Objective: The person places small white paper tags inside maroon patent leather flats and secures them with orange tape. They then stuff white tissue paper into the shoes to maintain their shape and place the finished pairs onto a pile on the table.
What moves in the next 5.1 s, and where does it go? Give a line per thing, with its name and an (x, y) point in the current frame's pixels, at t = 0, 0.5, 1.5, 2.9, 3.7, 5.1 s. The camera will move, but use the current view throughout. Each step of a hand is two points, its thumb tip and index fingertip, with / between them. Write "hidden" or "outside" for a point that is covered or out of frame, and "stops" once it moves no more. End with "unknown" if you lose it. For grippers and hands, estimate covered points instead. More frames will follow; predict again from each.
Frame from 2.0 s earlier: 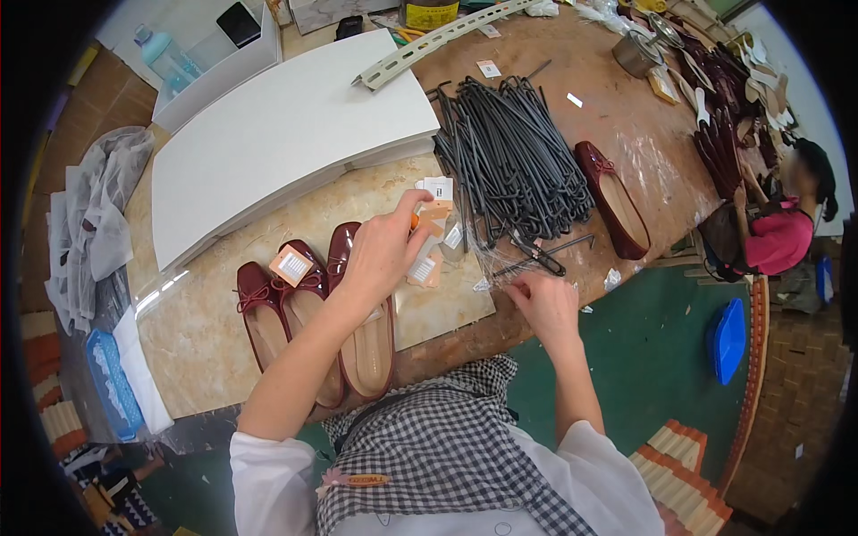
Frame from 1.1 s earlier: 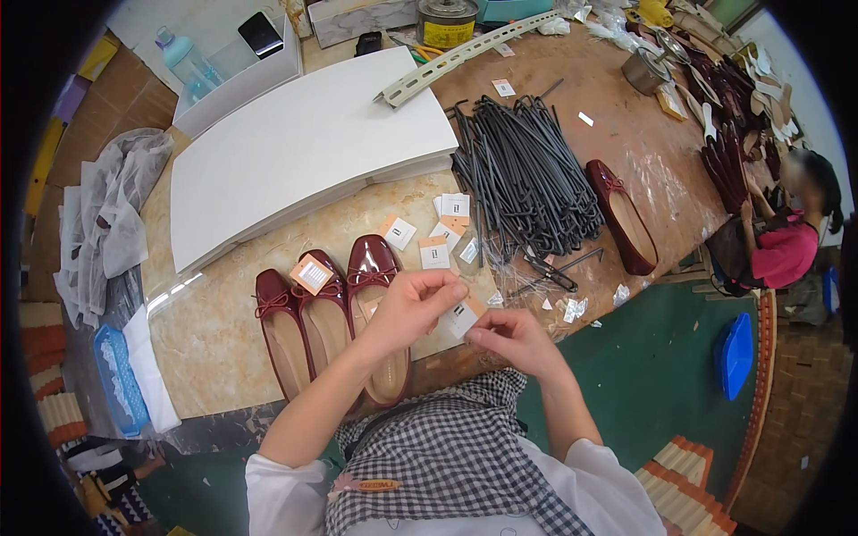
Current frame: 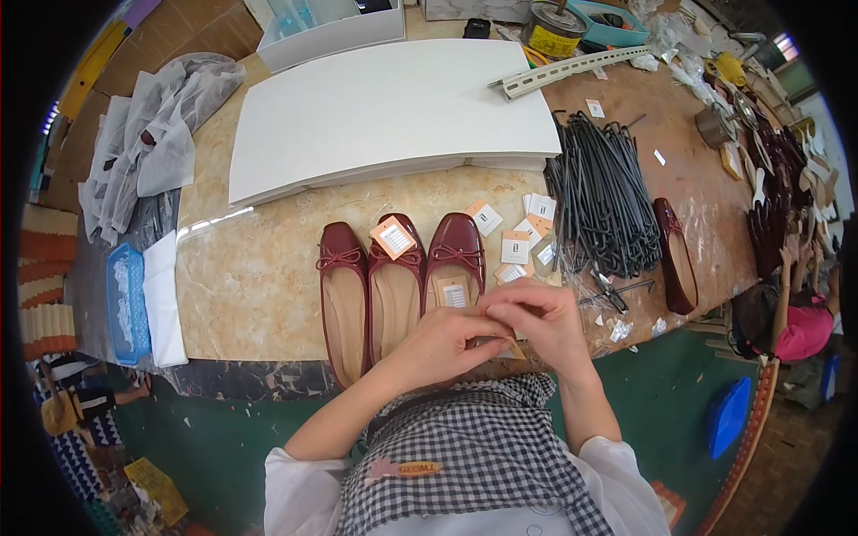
white and orange paper tag: (508, 347) (449, 301) hidden hidden hidden (356, 255)
left hand: (500, 340)/(509, 331) (435, 303)/(442, 283) (371, 349)/(363, 343) (327, 308)/(331, 310) (330, 266)/(327, 260) (316, 247)/(321, 240)
right hand: (500, 304)/(489, 287) (469, 312)/(466, 244) (388, 353)/(380, 340) (353, 295)/(353, 287) (348, 249)/(351, 247) (348, 245)/(344, 239)

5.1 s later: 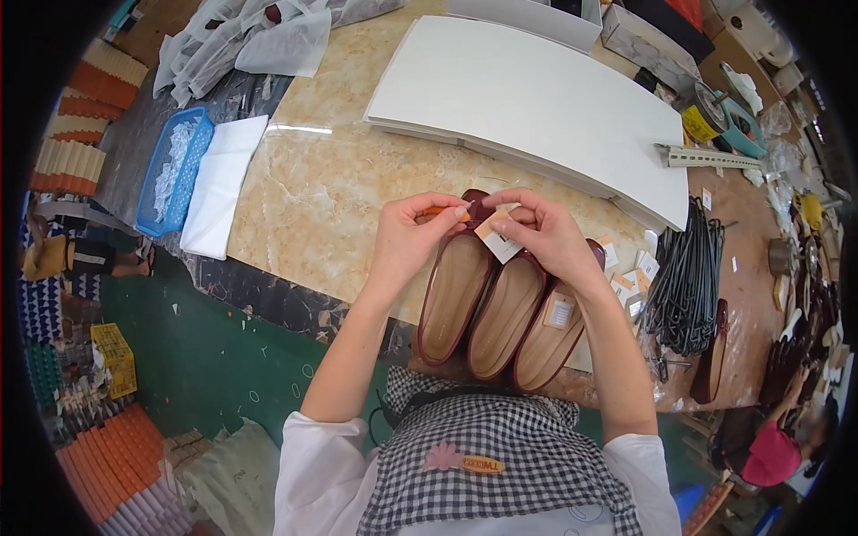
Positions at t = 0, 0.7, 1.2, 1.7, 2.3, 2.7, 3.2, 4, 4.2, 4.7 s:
maroon patent flat shoe: (454, 281) (454, 281) (454, 281) (482, 287) (505, 290) stops
maroon patent flat shoe: (558, 319) (558, 319) (558, 319) (577, 281) (607, 285) (607, 285) (570, 272) (584, 264) stops
white and orange paper tag: (500, 236) (484, 234) hidden hidden hidden (418, 236) stops
white tissue paper sheet: (532, 105) (532, 105) (532, 105) (532, 105) (571, 142) (558, 297) (554, 306) (589, 258) stops
white tissue paper sheet: hidden hidden hidden hidden hidden (569, 111) (569, 111) (569, 111) (551, 97) (606, 308)
left hand: (458, 208)/(463, 203) (464, 217)/(466, 216) (397, 231)/(391, 211) (450, 244)/(424, 240) (599, 190)/(596, 177) (565, 278)/(561, 233) (578, 370)/(575, 333) (560, 108)/(554, 70) (568, 128)/(564, 90) (604, 401)/(608, 383)
right hand: (497, 223)/(491, 215) (483, 215)/(483, 214) (594, 222)/(601, 199) (588, 293)/(591, 273) (642, 318)/(660, 287) (616, 322)/(651, 278) (584, 280)/(585, 270) (609, 305)/(620, 278) (615, 317)/(638, 281) (648, 306)/(636, 273)

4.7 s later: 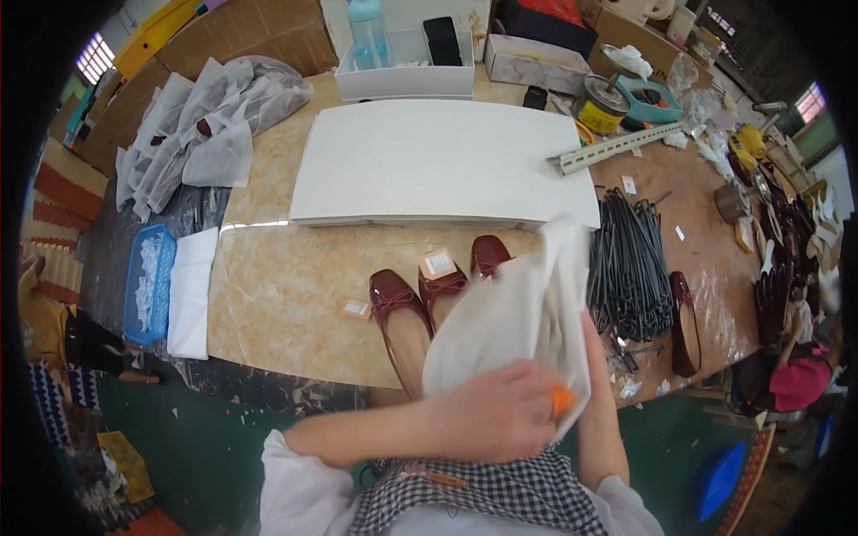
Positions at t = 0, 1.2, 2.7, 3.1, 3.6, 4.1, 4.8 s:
maroon patent flat shoe: (404, 328) (404, 328) (404, 328) (406, 329) (405, 327) (415, 325) (422, 298)
maroon patent flat shoe: (444, 292) (454, 319) stops
white tissue paper sheet: (516, 328) (449, 315) hidden (453, 300) stops
white tissue paper sheet: (440, 158) (440, 158) (421, 334) (411, 346) (395, 305) (417, 294) (425, 254)
left hand: (541, 411)/(538, 394) (502, 383)/(476, 375) (432, 328)/(421, 297) (459, 395)/(449, 391) (461, 402)/(444, 400) (385, 347)/(429, 332) (371, 311)/(434, 305)
right hand: (574, 312)/(562, 284) (450, 297)/(456, 253) (473, 354)/(465, 292) (425, 337)/(417, 321) (402, 306)/(399, 280) (608, 272)/(610, 271) (642, 273)/(646, 279)

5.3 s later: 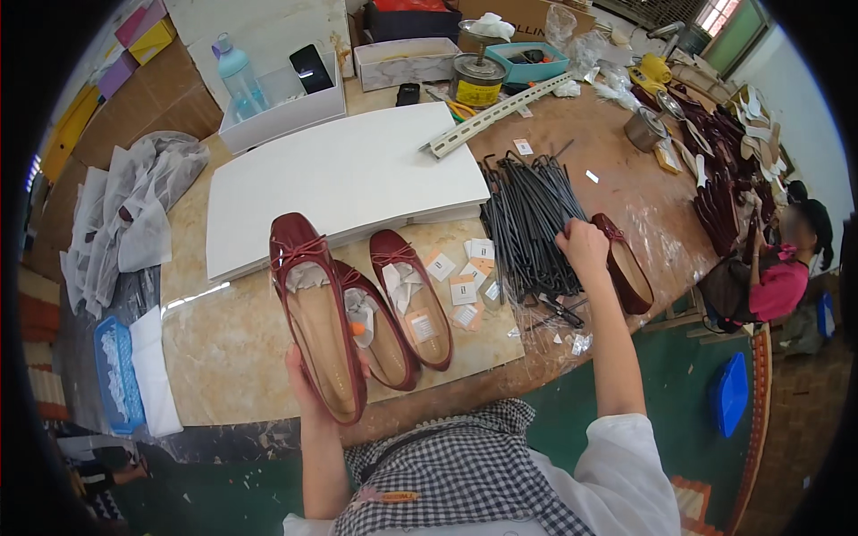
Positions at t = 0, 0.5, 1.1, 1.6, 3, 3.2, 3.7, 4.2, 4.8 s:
maroon patent flat shoe: (316, 316) (310, 311) (311, 311) (305, 323) (305, 307) (275, 346) (262, 356) stops
maroon patent flat shoe: (374, 327) (374, 327) (374, 327) (374, 327) (374, 327) (374, 327) (351, 338) (328, 311) (324, 323)
white and orange paper tag: hidden (261, 286) (277, 306) (271, 314) hidden (235, 321) (233, 310) stops
white tissue paper sheet: (359, 312) (359, 312) (359, 312) (359, 312) (359, 312) (359, 312) (338, 328) (326, 305) (319, 309)
black plastic shoe support stick: (563, 241) (496, 258) (320, 305) (303, 314) hidden (279, 355) (260, 364) stops
black plastic shoe support stick: hidden hidden hidden hidden hidden hidden (571, 243) (357, 308) (331, 317)
left hand: (284, 343)/(338, 321) (279, 338)/(338, 315) (283, 346)/(318, 312) (288, 369)/(321, 318) (346, 371)/(322, 328) (279, 366)/(279, 353) (332, 347)/(341, 328) (322, 339)/(331, 313) (315, 364)/(341, 336)
right hand: (557, 231)/(567, 231) (523, 258)/(511, 243) (366, 341)/(351, 320) (329, 331)/(323, 307) (358, 352)/(344, 314) (444, 284)/(436, 259) (572, 247)/(581, 249) (384, 346)/(374, 327) (342, 349)/(337, 323)

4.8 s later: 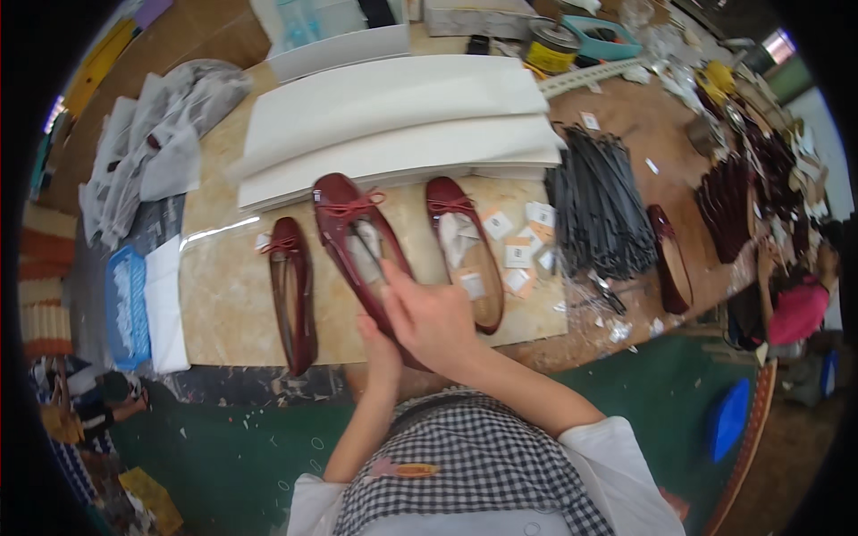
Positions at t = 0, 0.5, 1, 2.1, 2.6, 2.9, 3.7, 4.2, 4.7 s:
maroon patent flat shoe: (292, 295) (292, 295) (292, 295) (292, 295) (292, 295) (292, 295) (279, 290) (201, 180) (214, 150)
maroon patent flat shoe: (366, 265) (344, 298) (344, 298) (344, 298) (344, 298) (344, 298) (355, 283) (216, 181) (228, 148)
maroon patent flat shoe: (465, 255) (467, 254) (427, 258) (395, 253) (380, 251) (388, 254) (374, 326) (233, 179) (250, 140)
white tissue paper sheet: (457, 237) (457, 236) (421, 232) (387, 227) (371, 230) (380, 233) (364, 301) hidden hidden
white tissue paper sheet: (363, 249) (348, 277) (348, 277) (348, 277) (348, 277) (348, 277) hidden hidden hidden
black plastic shoe support stick: (375, 260) (339, 303) (339, 303) (339, 303) (339, 303) (339, 303) hidden hidden hidden
black plastic shoe support stick: hidden hidden (604, 244) (523, 289) (422, 266) (424, 254) (372, 332) hidden hidden
maroon patent flat shoe: hidden hidden hidden hidden hidden hidden hidden (763, 195) (739, 198)
left hand: (350, 309)/(380, 281) (451, 276)/(437, 242) (384, 273)/(441, 269) (352, 277)/(418, 259) (342, 282)/(387, 257) (365, 299)/(382, 255) (352, 327)/(340, 305) (193, 184)/(185, 168) (217, 177)/(216, 169)
right hand: (388, 296)/(387, 267) (599, 217)/(607, 223) (588, 224)/(602, 231) (506, 289)/(505, 281) (450, 319)/(440, 280) (441, 292)/(434, 258) (485, 304)/(476, 281) (625, 280)/(624, 262) (737, 221)/(743, 217)

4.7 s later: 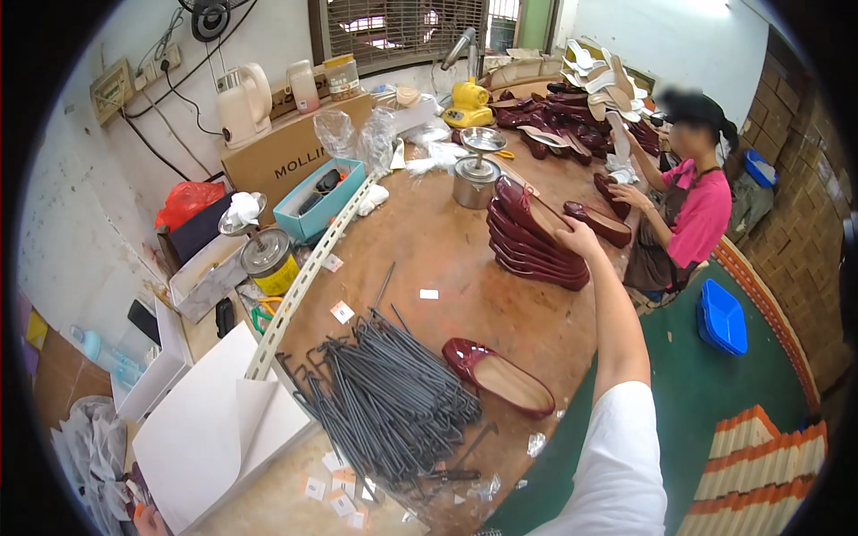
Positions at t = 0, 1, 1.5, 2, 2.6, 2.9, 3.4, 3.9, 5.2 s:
maroon patent flat shoe: (137, 493) outside stops
maroon patent flat shoe: (143, 488) (148, 524) stops
maroon patent flat shoe: (150, 482) (154, 516) stops
maroon patent flat shoe: (539, 214) outside outside outside stops
maroon patent flat shoe: (536, 239) outside outside stops
maroon patent flat shoe: (538, 228) (266, 529) outside outside stops
white and orange paper tag: hidden hidden (350, 496) (350, 496) (351, 512) (406, 526) outside outside hidden
left hand: (152, 512)/(147, 506) outside outside (342, 501)/(327, 488) (347, 509)/(342, 500) (404, 528)/(399, 526) outside outside outside
right hand: (558, 232)/(563, 217) outside/(309, 523) outside/(357, 521) (401, 469)/(400, 464) (394, 479)/(390, 469) (394, 474)/(393, 469) (402, 525)/(389, 524) outside outside

